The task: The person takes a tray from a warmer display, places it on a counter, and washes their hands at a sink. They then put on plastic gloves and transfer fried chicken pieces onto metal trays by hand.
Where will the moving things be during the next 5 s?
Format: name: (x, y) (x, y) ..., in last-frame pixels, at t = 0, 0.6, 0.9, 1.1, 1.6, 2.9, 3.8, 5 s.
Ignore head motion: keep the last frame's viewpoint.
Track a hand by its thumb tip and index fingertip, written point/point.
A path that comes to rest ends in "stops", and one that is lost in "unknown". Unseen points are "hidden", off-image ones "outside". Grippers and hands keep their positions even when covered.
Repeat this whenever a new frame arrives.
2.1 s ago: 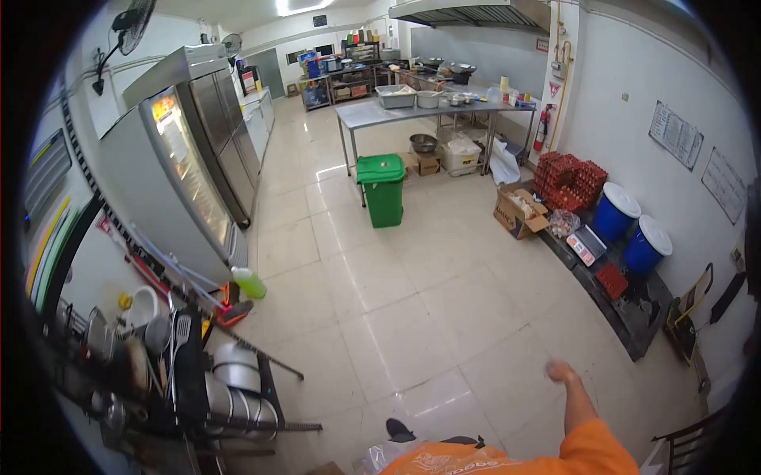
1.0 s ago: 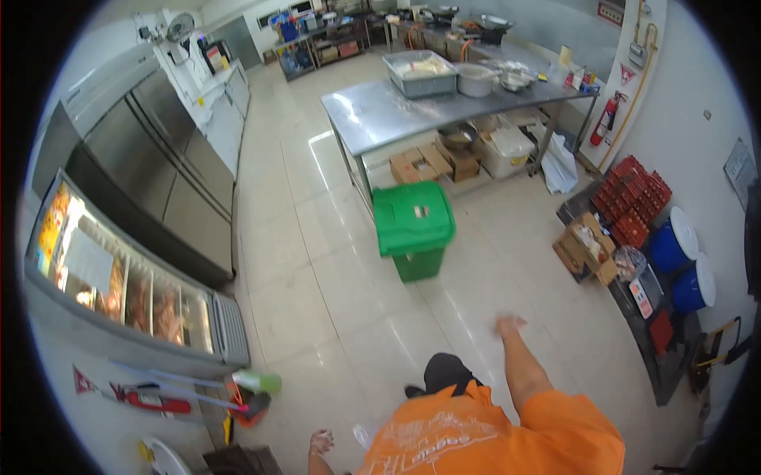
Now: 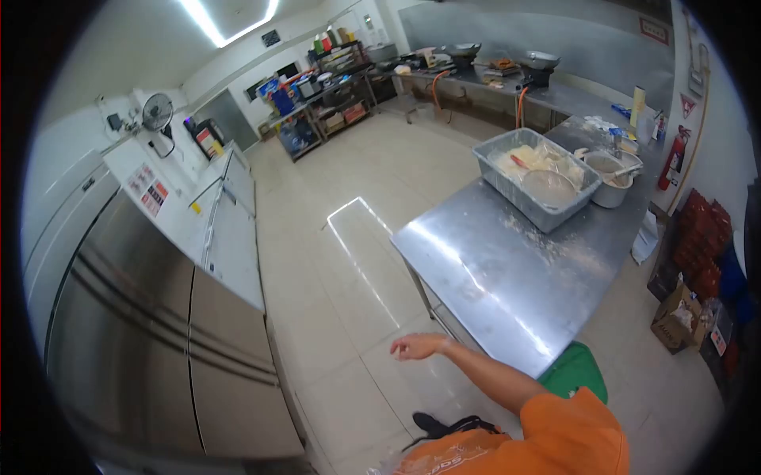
left hand: (358, 473)/(359, 473) (283, 297)/(285, 300) (300, 275)/(302, 280) (304, 239)/(304, 243) (375, 136)/(382, 144) (493, 93)/(494, 93) (475, 130)/(471, 133) (490, 118)/(487, 121)
right hand: (396, 359)/(391, 352) (375, 214)/(379, 212) (356, 129)/(356, 130) (418, 173)/(421, 175) (427, 248)/(430, 251) (549, 107)/(551, 110) (599, 116)/(600, 118) (590, 90)/(592, 87)

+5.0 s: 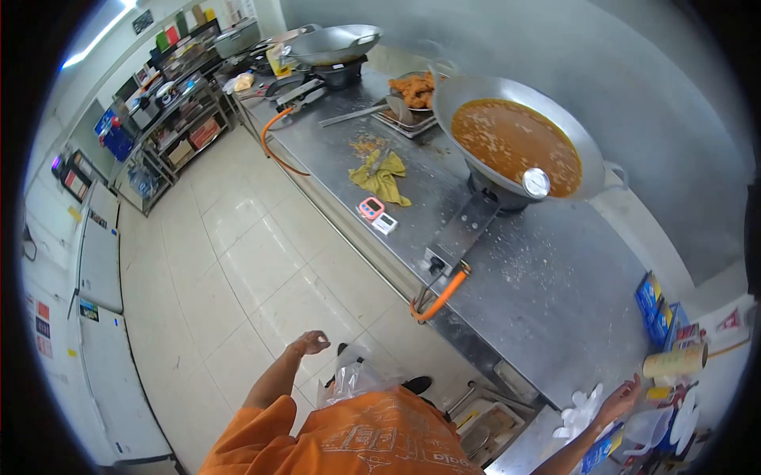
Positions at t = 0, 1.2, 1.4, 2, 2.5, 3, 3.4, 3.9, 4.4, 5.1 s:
left hand: (330, 347)/(325, 343) (196, 298)/(198, 303) (210, 267)/(213, 274) (190, 206)/(191, 210) (152, 121)/(151, 123) (183, 179)/(184, 184) (157, 99)/(156, 99) (180, 133)/(181, 137) (178, 121)/(179, 124) (176, 125)/(178, 128)
right hand: (625, 386)/(635, 375) (390, 158)/(394, 154) (389, 162)/(392, 155) (224, 138)/(228, 140) (181, 81)/(183, 84) (229, 133)/(230, 134) (181, 90)/(181, 91) (194, 83)/(194, 85) (172, 71)/(170, 70) (179, 67)/(180, 68)

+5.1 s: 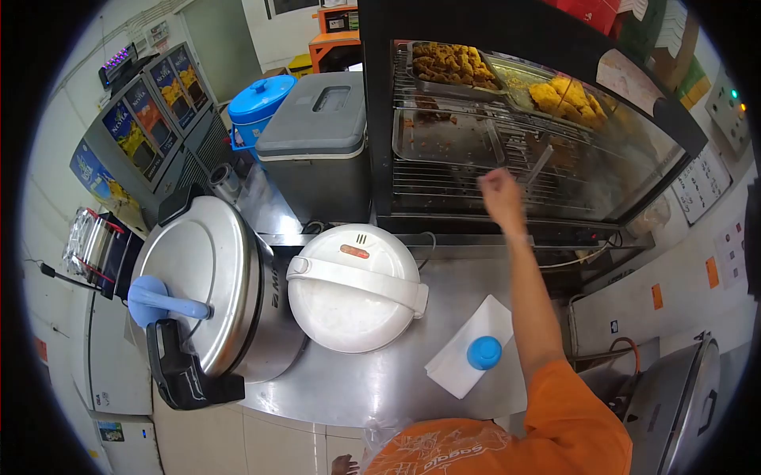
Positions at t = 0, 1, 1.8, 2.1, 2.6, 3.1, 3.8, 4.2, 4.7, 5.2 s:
large metal tray: (447, 135) (528, 316) outside outside hidden hidden hidden hidden hidden hidden
left hand: (349, 451)/(351, 451) (353, 436)/(352, 435) (390, 436)/(385, 431) (418, 457)/(414, 449) outside outside outside outside outside outside
right hand: (485, 176)/(488, 179) (567, 359)/(557, 359) outside unknown

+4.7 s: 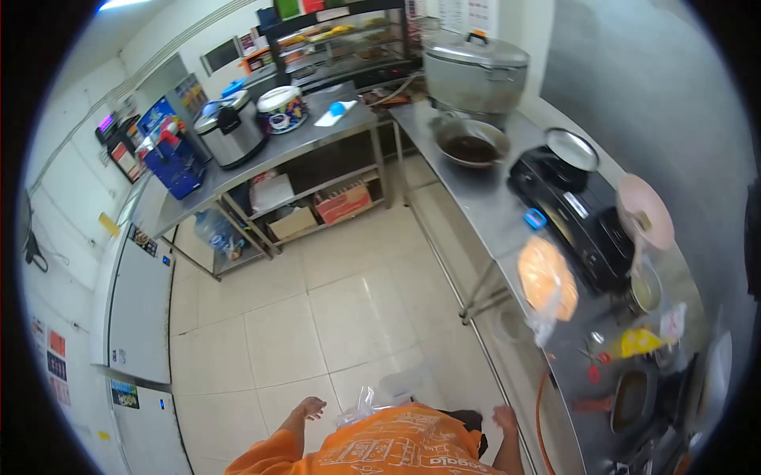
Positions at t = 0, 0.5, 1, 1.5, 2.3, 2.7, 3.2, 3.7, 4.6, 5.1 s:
small deep metal tray: hidden hidden hidden hidden (305, 73) (308, 73) (320, 81) (293, 120) outside outside
left hand: (326, 403)/(323, 405) (311, 343)/(309, 348) (289, 235)/(286, 234) (288, 154)/(286, 151) (309, 186)/(314, 189) (308, 185)/(312, 189) (330, 221)/(334, 225) (359, 296)/(362, 300) (440, 276)/(438, 276) (498, 351)/(496, 349)
right hand: (494, 412)/(494, 415) (447, 278)/(447, 282) (341, 157)/(343, 160) (279, 141)/(278, 145) (306, 76)/(306, 78) (309, 76)/(309, 77) (330, 79)/(331, 81) (313, 103)/(314, 104) (347, 466)/(342, 463) outside

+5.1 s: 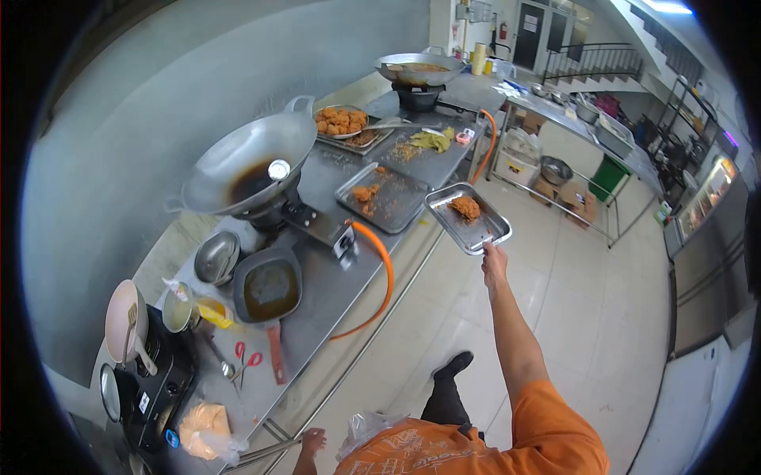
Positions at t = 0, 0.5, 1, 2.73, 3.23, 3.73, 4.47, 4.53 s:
small deep metal tray: (468, 217) (429, 154) (429, 154) hidden hidden hidden hidden hidden
left hand: (324, 431)/(324, 432) (433, 366)/(433, 368) (499, 224)/(492, 227) (651, 200)/(650, 200) (668, 178)/(666, 178) (660, 171)/(659, 172) (682, 152)/(681, 153) (685, 154)/(684, 155)
right hand: (485, 244)/(485, 248) (463, 171)/(461, 176) (636, 274)/(634, 276) (695, 236)/(694, 238) (689, 214)/(689, 216) (688, 174)/(688, 175) (695, 159)/(693, 159) (696, 164)/(695, 166)

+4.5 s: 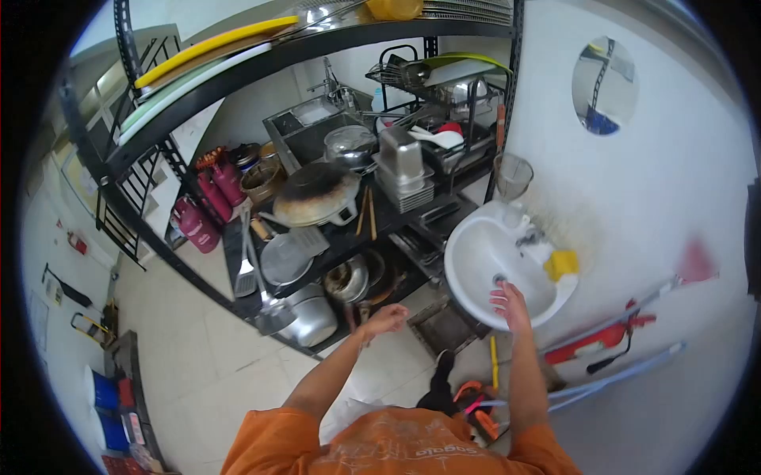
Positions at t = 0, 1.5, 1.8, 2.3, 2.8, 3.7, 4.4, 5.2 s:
left hand: (405, 317)/(406, 318) (501, 261)/(504, 268) (508, 263)/(510, 269) (512, 265)/(513, 271) (480, 255)/(480, 254) outside outside unknown
right hand: (503, 286)/(500, 287) (483, 259)/(482, 264) (480, 275)/(480, 279) (488, 249)/(488, 253) (524, 225)/(524, 227) (301, 444)/(303, 438) unknown

